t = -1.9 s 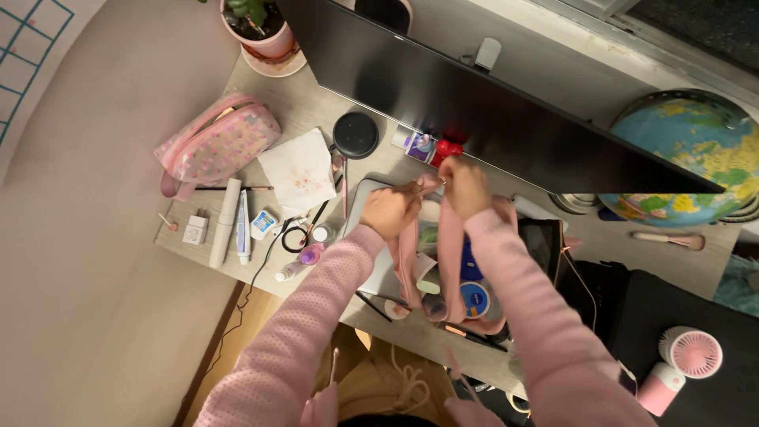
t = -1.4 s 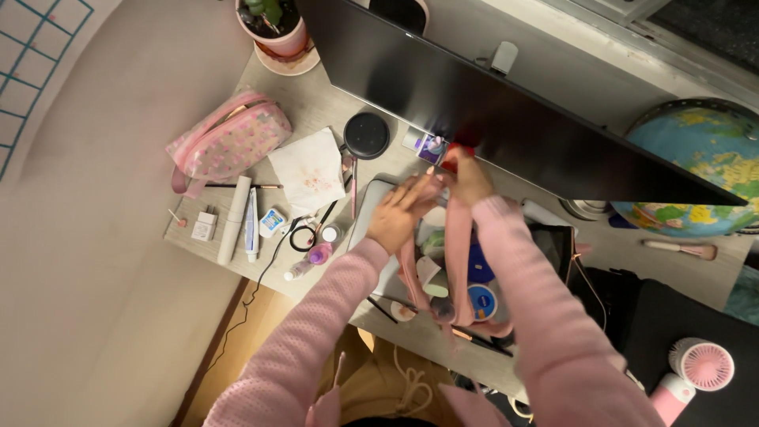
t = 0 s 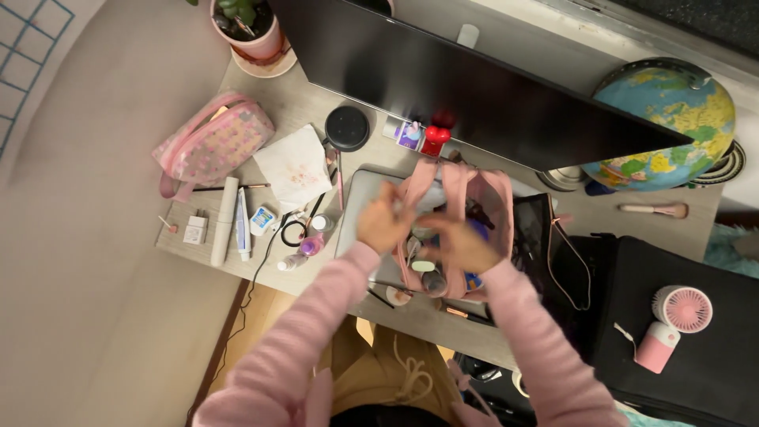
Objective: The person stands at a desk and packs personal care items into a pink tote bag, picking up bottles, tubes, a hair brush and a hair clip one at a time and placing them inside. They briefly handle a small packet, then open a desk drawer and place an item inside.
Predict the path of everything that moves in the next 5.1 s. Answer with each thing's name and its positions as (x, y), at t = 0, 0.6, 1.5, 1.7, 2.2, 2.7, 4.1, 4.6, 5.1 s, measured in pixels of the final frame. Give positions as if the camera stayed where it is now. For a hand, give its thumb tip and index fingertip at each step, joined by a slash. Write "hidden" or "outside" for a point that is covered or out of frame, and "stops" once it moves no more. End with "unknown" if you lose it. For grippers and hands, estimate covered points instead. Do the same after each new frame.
flat white packet: hidden (420, 243) (428, 221) (385, 209) (355, 233) (360, 243) stops
pale green tube: (422, 266) (422, 266) (422, 266) (422, 266) (414, 266) (439, 243) (384, 226) (378, 217) (385, 211)
metal eyelash curler: hidden hidden hidden hidden hidden hidden hidden (438, 229) (459, 231)
left hand: (414, 209)/(398, 198) (390, 225)/(380, 210) (421, 231)/(414, 232) (383, 220)/(382, 224) (355, 250)/(348, 245) (422, 238)/(396, 209) (373, 231)/(377, 214) (379, 221)/(376, 208) (391, 215)/(384, 204)
right hand: (421, 252)/(416, 226) (447, 237)/(436, 230) (453, 214)/(454, 199) (428, 232)/(428, 209) (432, 280)/(412, 255) (447, 245)/(455, 231) (423, 251)/(423, 254) (453, 222)/(439, 222) (482, 219)/(474, 205)

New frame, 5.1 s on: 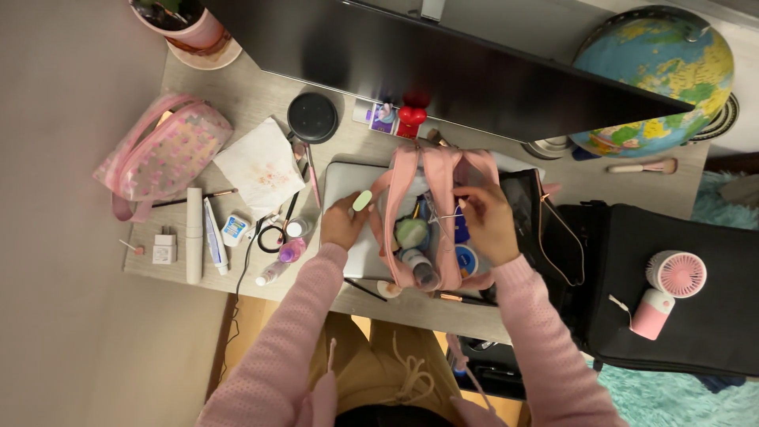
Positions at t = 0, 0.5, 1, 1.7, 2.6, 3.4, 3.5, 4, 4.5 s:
metal eyelash curler: (441, 218) (440, 226) (438, 214) (521, 259) (216, 183) (156, 129) (158, 139) hidden hidden
round white pad: hidden hidden hidden hidden hidden hidden hidden (133, 154) (370, 214)
left hand: (369, 205)/(360, 193) (374, 216)/(351, 188) (428, 214)/(421, 203) (533, 262)/(521, 277) (198, 205)/(178, 179) (146, 179)/(105, 145) (148, 180)/(107, 145) (120, 149)/(105, 128) (369, 225)/(366, 205)
right hand: (464, 202)/(455, 189) (466, 213)/(459, 206) (463, 231)/(461, 219) (525, 284)/(534, 270) (214, 177)/(215, 160) (174, 141)/(158, 140) (182, 141)/(169, 145) (216, 110)/(204, 100) (368, 236)/(376, 223)

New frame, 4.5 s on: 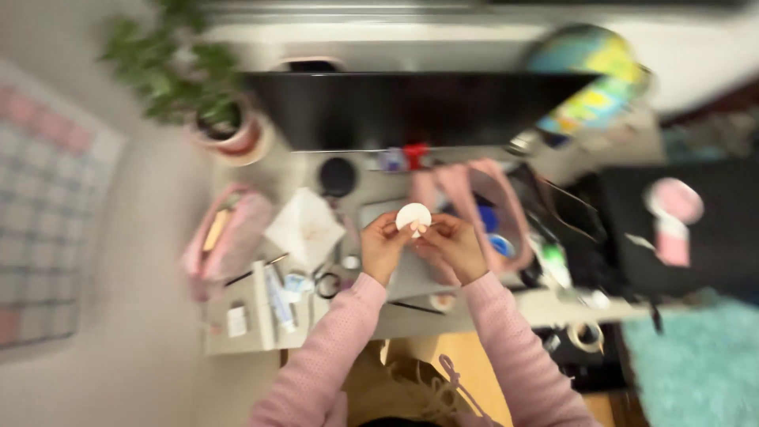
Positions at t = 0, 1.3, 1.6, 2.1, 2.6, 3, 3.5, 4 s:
round white pad: (413, 218) (499, 330) (481, 315) (474, 308) stops
crumpled pale blue packet: (433, 208) (433, 208) (433, 208) (433, 208) (433, 208) (429, 216) (440, 221) (475, 186)
left hand: (415, 225)/(407, 213) (453, 341)/(448, 335) (442, 317)/(436, 312) (440, 262)/(434, 257) (441, 247)/(434, 228) (436, 250)/(422, 230) (438, 246)/(424, 226) (451, 188)/(454, 196)
right hand: (419, 230)/(421, 222) (506, 339)/(507, 334) (490, 327)/(492, 318) (510, 306)/(512, 294) (441, 231)/(436, 196) (446, 221)/(429, 193) (457, 231)/(447, 203) (487, 202)/(495, 173)

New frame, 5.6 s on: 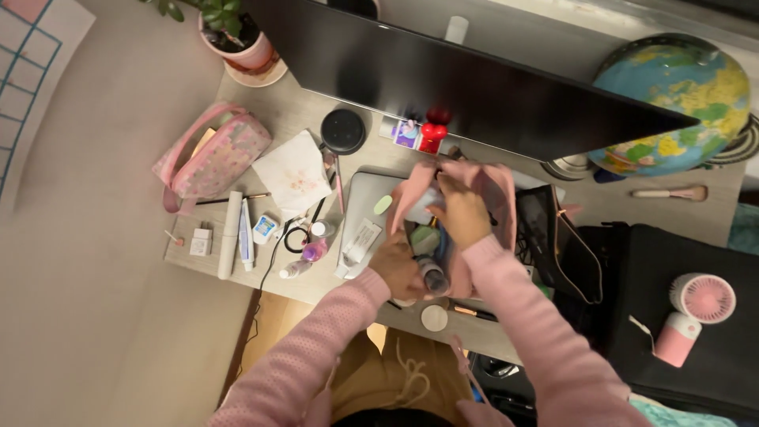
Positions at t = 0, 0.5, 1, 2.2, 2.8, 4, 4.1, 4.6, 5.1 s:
bottle with gray cap: (432, 276) (455, 272) (488, 266) (497, 198) hidden hidden hidden hidden hidden
left hand: (425, 294)/(413, 282) (427, 290)/(405, 274) (458, 233)/(469, 226) (478, 188)/(471, 195) (485, 199)/(490, 180) (488, 188)/(481, 185) (486, 183)/(481, 183) (478, 176)/(478, 177) (487, 175)/(485, 175)
right hand: (431, 209)/(439, 178) (424, 278)/(420, 272) (493, 285)/(501, 256) (498, 207)/(495, 186) (483, 196)/(497, 166) (505, 204)/(514, 209) (504, 202)/(511, 207) (500, 207)/(510, 211) (498, 234)/(512, 228)

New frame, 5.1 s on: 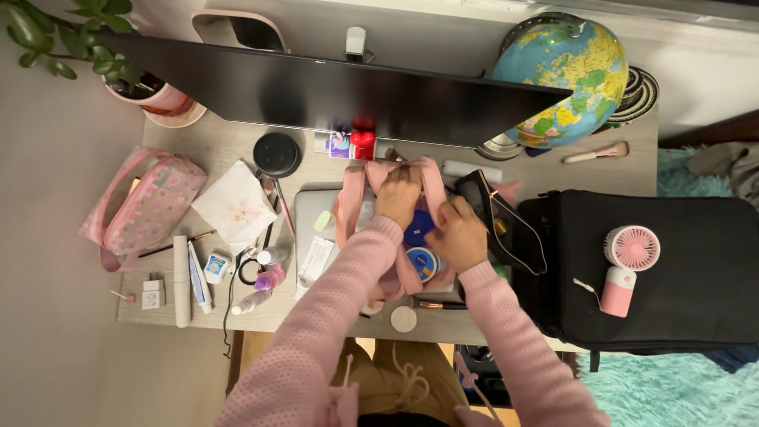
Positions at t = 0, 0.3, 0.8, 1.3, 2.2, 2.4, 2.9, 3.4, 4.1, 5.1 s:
pink tote bag with clear panels: (397, 228) (397, 229) (394, 237) (386, 242) (392, 231) (393, 230) (393, 228) (396, 230) (398, 228) (387, 227)
black zip pouch: (500, 219) (500, 219) (500, 219) (486, 222) (487, 208) (486, 205) (479, 220) stops
small dark purple bottle: hidden hidden hidden hidden hidden hidden (422, 209) (412, 203) hidden (394, 193)
left hand: (413, 177)/(412, 177) (414, 191)/(416, 175) (390, 232)/(400, 220) (329, 253)/(343, 253) (381, 257)/(392, 258) (397, 248)/(407, 233) (409, 225)/(407, 228) (422, 219)/(418, 227) (420, 224)/(421, 230) (393, 230)/(390, 233)
right hand: (435, 232)/(445, 224) (435, 244)/(443, 234) (484, 253)/(484, 241) (517, 236)/(510, 226) (488, 224)/(486, 226) (502, 222)/(500, 226) (435, 212)/(443, 201) (413, 205)/(422, 200) (418, 203)/(429, 197) (396, 198)/(401, 195)

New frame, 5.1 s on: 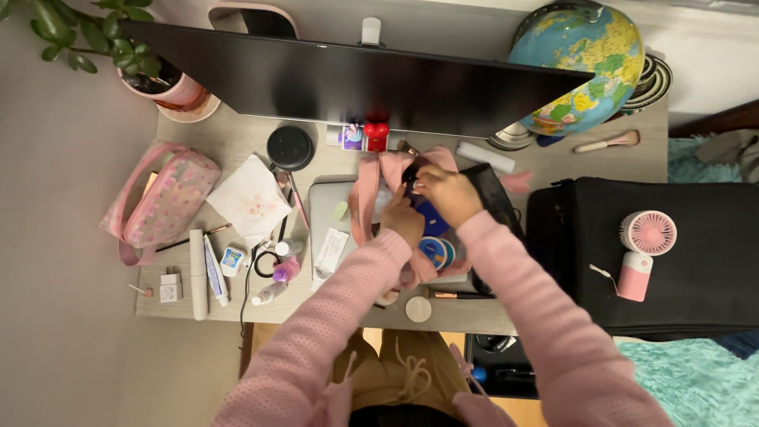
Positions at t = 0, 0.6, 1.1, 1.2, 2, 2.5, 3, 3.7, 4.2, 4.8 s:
black zip pouch: (491, 199) (491, 199) (491, 199) (491, 199) (491, 199) (491, 199) (491, 199) (491, 199) (489, 218) (501, 212)
left hand: (413, 221)/(409, 225) (415, 218)/(412, 228) (425, 223)/(421, 229) (418, 216)/(411, 224) (403, 242)/(419, 228) (296, 268)/(302, 255) (191, 308)/(177, 298) (208, 267)/(210, 264) (442, 274)/(451, 261) (503, 263)/(536, 242)
right hand: (416, 189)/(421, 186) (414, 195)/(412, 192) (421, 191)/(416, 190) (418, 189)/(418, 184) (439, 215)/(438, 198) (357, 255)/(344, 237) (319, 272)/(305, 261) (348, 263)/(340, 249) (498, 272)/(499, 260) (534, 268)/(526, 250)

